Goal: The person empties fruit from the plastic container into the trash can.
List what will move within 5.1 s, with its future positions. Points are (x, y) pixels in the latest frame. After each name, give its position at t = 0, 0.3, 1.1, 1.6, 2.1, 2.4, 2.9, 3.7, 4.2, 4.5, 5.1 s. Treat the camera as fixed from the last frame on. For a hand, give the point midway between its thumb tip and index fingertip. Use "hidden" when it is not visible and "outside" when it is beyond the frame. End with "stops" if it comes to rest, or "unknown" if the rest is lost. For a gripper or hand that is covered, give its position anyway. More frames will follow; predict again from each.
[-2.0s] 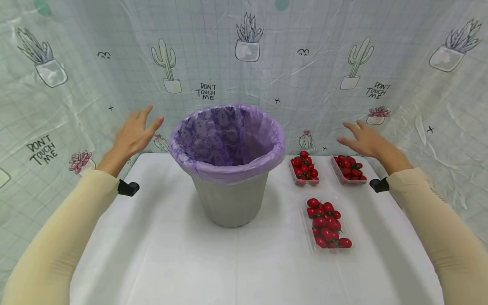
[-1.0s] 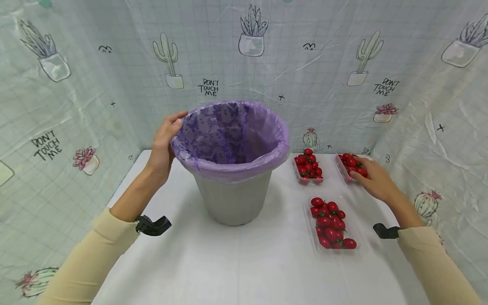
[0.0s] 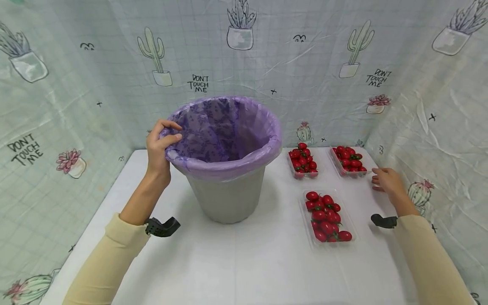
clear plastic container: (348, 162) (348, 162) (348, 162) (349, 164) (350, 165) (350, 165) (352, 156) (344, 136) (335, 120) (328, 112) (310, 96)
bunch of red cherry tomatoes: (349, 158) (349, 158) (349, 158) (350, 160) (351, 162) (351, 161) (353, 153) (344, 132) (336, 115) (328, 108) (310, 93)
right hand: (378, 169) (371, 168) (368, 163) (367, 163) (367, 159) (369, 157) (371, 148) (366, 125) (359, 105) (352, 94) (333, 75)

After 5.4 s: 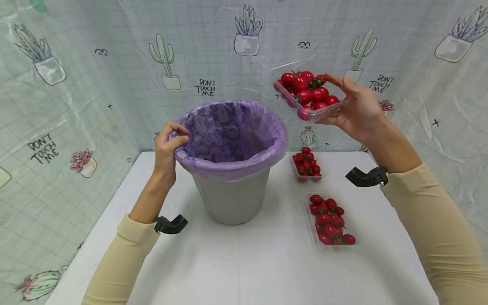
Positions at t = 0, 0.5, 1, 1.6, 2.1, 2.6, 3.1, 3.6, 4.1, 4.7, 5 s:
clear plastic container: (308, 95) (292, 95) (283, 98) (271, 99) (262, 92) (258, 91) (254, 92) (251, 91) (247, 91) stops
bunch of red cherry tomatoes: (307, 92) (292, 94) (282, 98) (270, 98) (262, 92) (257, 92) (253, 93) (251, 91) (247, 91) stops
right hand: (331, 74) (314, 74) (302, 76) (291, 75) (282, 67) (278, 66) (273, 68) (269, 65) (265, 63) (264, 60) (261, 59)

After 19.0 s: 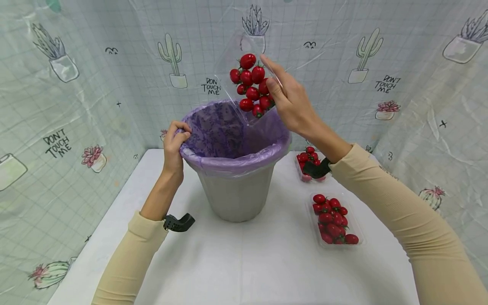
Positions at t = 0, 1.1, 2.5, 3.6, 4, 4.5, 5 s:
bunch of red cherry tomatoes: (252, 85) (252, 85) (264, 102) (263, 109) (265, 112) (269, 109) (270, 109)
right hand: (263, 67) (266, 69) (272, 71) stops

